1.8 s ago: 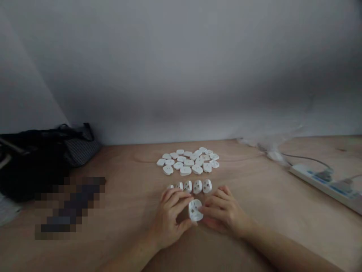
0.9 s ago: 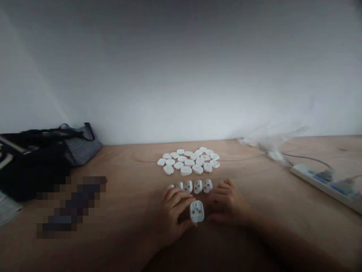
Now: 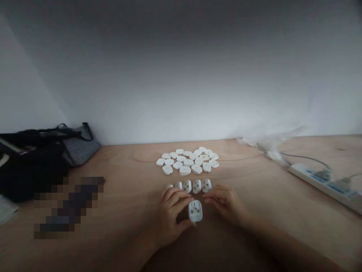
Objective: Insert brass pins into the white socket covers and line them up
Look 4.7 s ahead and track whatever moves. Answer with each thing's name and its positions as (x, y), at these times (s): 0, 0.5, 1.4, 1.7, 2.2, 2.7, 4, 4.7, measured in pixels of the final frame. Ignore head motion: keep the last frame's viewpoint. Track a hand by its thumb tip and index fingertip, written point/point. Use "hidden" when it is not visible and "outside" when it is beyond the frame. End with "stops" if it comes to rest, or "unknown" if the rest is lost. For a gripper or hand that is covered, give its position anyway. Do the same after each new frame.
white socket cover: (195, 211) (197, 213) (197, 214) (197, 212) (198, 212) (218, 178) (215, 182) (215, 182)
left hand: (197, 224)/(195, 200) (199, 226)/(197, 202) (201, 229)/(198, 203) (200, 226)/(197, 201) (199, 225)/(197, 199) (201, 248)/(207, 215) (192, 238)/(200, 213) (172, 198)/(175, 182)
right hand: (207, 199)/(203, 199) (202, 206)/(197, 206) (200, 210)/(196, 212) (201, 218)/(197, 198) (198, 230)/(198, 205) (219, 183)/(218, 172) (213, 240)/(197, 208) (210, 226)/(205, 223)

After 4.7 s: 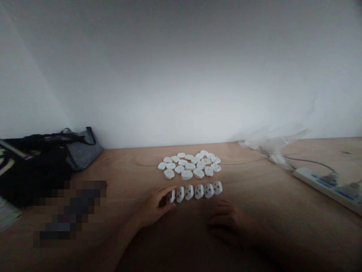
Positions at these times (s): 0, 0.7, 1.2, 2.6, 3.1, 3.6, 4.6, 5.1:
white socket cover: (171, 196) (191, 214) (190, 215) (171, 199) stops
white socket cover: (180, 194) (180, 194) (180, 194) (180, 194) (195, 213) (201, 216) (180, 196) (179, 197)
left hand: (174, 203)/(177, 187) (192, 223)/(188, 212) (191, 223)/(190, 207) (183, 207)/(187, 185) (195, 220)/(195, 204) (205, 230)/(199, 204) (183, 205)/(182, 188) (184, 203)/(183, 184)
right hand: (213, 234)/(208, 231) (215, 231)/(209, 227) (214, 230)/(210, 227) (215, 231)/(210, 227) (216, 230)/(211, 226) (217, 225)/(207, 212) (216, 230)/(209, 222) (216, 230)/(209, 223)

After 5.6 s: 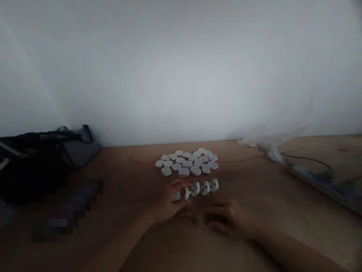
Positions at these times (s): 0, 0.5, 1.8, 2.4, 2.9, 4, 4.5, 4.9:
white socket cover: (186, 193) (200, 207) (185, 192) stops
white socket cover: (196, 189) (196, 189) (196, 189) (195, 190) (202, 186) (207, 204) (203, 187) (195, 191)
left hand: (190, 201)/(193, 186) (202, 219)/(200, 202) (185, 205)/(186, 179) (165, 204)/(164, 184) (164, 203)/(164, 186) (163, 199)/(165, 185) (193, 249)/(203, 226) (187, 241)/(196, 224)
right hand: (211, 225)/(205, 218) (213, 218)/(205, 206) (211, 219)/(204, 213) (195, 197)/(192, 182) (204, 193)/(199, 179) (209, 215)/(201, 194) (204, 192)/(202, 183) (198, 197)/(196, 184)

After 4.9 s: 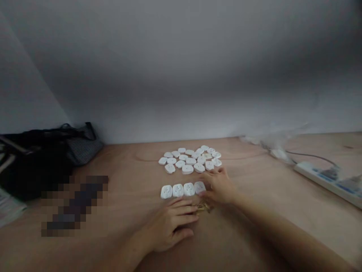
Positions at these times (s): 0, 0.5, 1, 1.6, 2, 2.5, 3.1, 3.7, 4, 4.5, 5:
white socket cover: (225, 182) (225, 182) (225, 182) (225, 182) (225, 182) (225, 182) (225, 182) (226, 183) (226, 183) (227, 184) (226, 197)
white socket cover: (214, 182) (214, 183) (216, 196) (218, 203) (217, 202) (203, 212) (202, 214) (210, 185) stops
left hand: (193, 236)/(202, 219) (185, 225)/(193, 218) (185, 224)/(193, 220) (183, 215)/(191, 216) (183, 215)/(190, 216) (196, 214)/(198, 209) (197, 214)/(201, 213) (189, 209)/(188, 193) (180, 207)/(183, 192) (180, 206)/(185, 193) (185, 212)/(191, 206)
right hand: (202, 193)/(200, 180) (216, 191)/(211, 179) (219, 206)/(211, 191) (224, 215)/(214, 199) (222, 215)/(217, 199) (208, 227)/(198, 204) (206, 230)/(198, 209) (211, 192)/(211, 180) (219, 190)/(219, 176) (227, 194)/(224, 180) (227, 212)/(219, 195)

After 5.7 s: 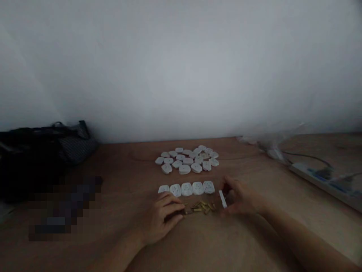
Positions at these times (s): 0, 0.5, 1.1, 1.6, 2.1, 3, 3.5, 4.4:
white socket cover: (223, 199) (223, 203) (220, 205) (220, 201) (217, 203) (209, 201) (214, 193) (220, 187)
left hand: (181, 214)/(188, 209) (181, 214)/(187, 209) (207, 208)/(207, 205) (193, 206)/(193, 209) (187, 205)/(189, 203) (193, 208)/(190, 210) (193, 203)/(190, 210) (193, 215)/(195, 204)
right hand: (224, 214)/(223, 194) (225, 220)/(230, 205) (221, 224)/(213, 194) (220, 218)/(216, 195) (217, 220)/(214, 197) (207, 213)/(209, 195) (210, 203)/(214, 186) (219, 195)/(218, 182)

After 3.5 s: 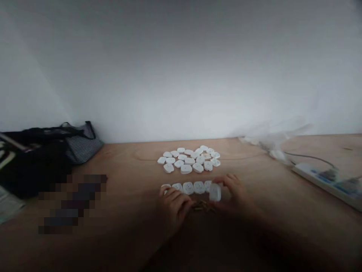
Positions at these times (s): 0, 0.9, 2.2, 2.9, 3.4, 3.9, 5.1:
white socket cover: (215, 192) (221, 187) stops
white socket cover: (165, 188) (165, 188) (165, 192) (194, 205) (198, 202) (197, 201) (197, 204)
small brass pin: hidden hidden hidden hidden hidden (188, 205) (194, 198)
left hand: (194, 201)/(191, 207) (194, 213)/(196, 202) (166, 197)/(169, 181) (199, 221)/(194, 189) (182, 216)/(186, 211) (186, 213)/(194, 208) (193, 198)/(190, 203)
right hand: (211, 202)/(215, 185) (219, 194)/(219, 182) (212, 222)/(204, 206) (193, 222)/(191, 197) (201, 213)/(198, 196) (200, 211)/(198, 194) (199, 216)/(196, 200)

